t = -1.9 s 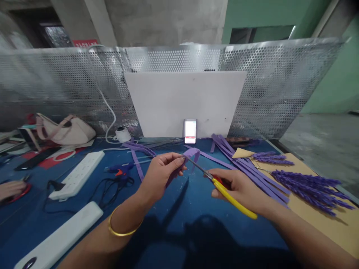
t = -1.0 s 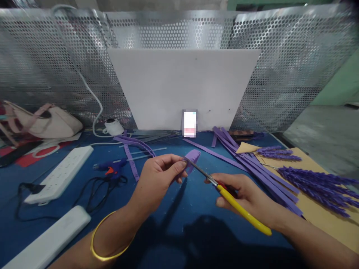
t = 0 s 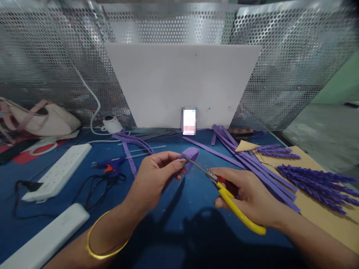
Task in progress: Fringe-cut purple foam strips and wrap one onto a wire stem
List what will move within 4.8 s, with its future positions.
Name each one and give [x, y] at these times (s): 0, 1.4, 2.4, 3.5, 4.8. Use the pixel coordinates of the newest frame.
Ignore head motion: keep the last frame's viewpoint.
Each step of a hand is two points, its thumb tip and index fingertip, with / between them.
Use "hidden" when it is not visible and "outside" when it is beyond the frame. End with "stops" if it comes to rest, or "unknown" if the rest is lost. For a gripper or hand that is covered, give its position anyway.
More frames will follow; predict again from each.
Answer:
right hand: [209, 201]/[209, 186] [208, 202]/[211, 194] [211, 200]/[217, 200] [209, 201]/[206, 186] [208, 200]/[217, 200]

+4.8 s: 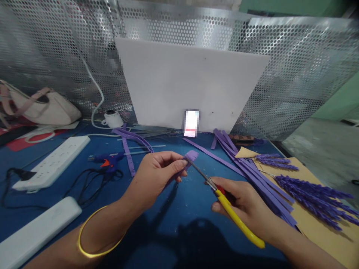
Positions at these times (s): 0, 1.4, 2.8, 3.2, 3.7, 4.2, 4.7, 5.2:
right hand: [207, 205]/[216, 206] [209, 204]/[216, 201] [210, 207]/[212, 204] [216, 208]/[208, 201] [222, 204]/[210, 200] [208, 206]/[208, 193] [209, 206]/[212, 199] [209, 206]/[213, 201]

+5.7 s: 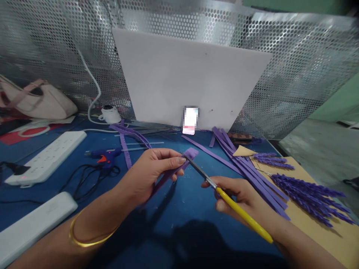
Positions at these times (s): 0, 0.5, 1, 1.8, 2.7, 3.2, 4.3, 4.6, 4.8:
right hand: [210, 205]/[218, 206] [207, 200]/[209, 196] [205, 202]/[204, 181] [205, 199]/[206, 188] [208, 201]/[208, 197] [204, 204]/[207, 194] [205, 201]/[206, 194] [207, 202]/[213, 202] [209, 201]/[216, 203]

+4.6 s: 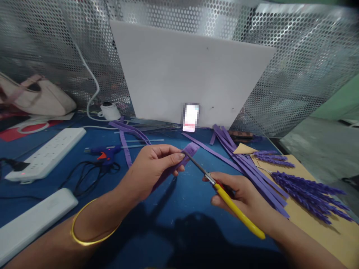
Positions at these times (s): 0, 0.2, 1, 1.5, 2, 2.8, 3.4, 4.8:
right hand: [207, 199]/[213, 199] [209, 198]/[216, 200] [205, 197]/[204, 181] [206, 195]/[205, 181] [206, 195]/[207, 183] [210, 198]/[210, 197] [210, 198]/[214, 197] [204, 197]/[205, 186]

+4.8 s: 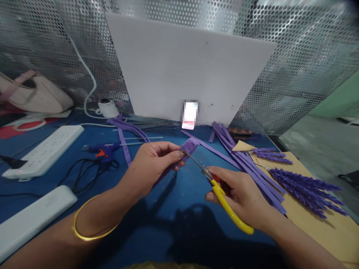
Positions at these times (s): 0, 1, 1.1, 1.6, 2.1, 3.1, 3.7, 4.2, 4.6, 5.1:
right hand: [203, 193]/[204, 182] [204, 194]/[209, 191] [207, 193]/[211, 195] [205, 191]/[207, 188] [203, 193]/[207, 185] [204, 191]/[208, 187] [202, 192]/[206, 189] [202, 192]/[205, 186] [204, 193]/[202, 184] [203, 192]/[204, 183]

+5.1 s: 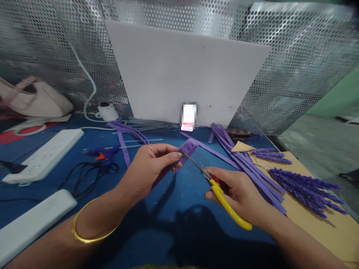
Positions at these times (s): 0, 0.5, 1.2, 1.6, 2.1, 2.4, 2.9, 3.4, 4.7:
right hand: [202, 193]/[203, 184] [203, 193]/[205, 191] [202, 195]/[201, 178] [201, 194]/[201, 178] [203, 191]/[203, 177] [201, 192]/[201, 177] [202, 191]/[202, 179] [203, 194]/[205, 189] [202, 192]/[203, 180]

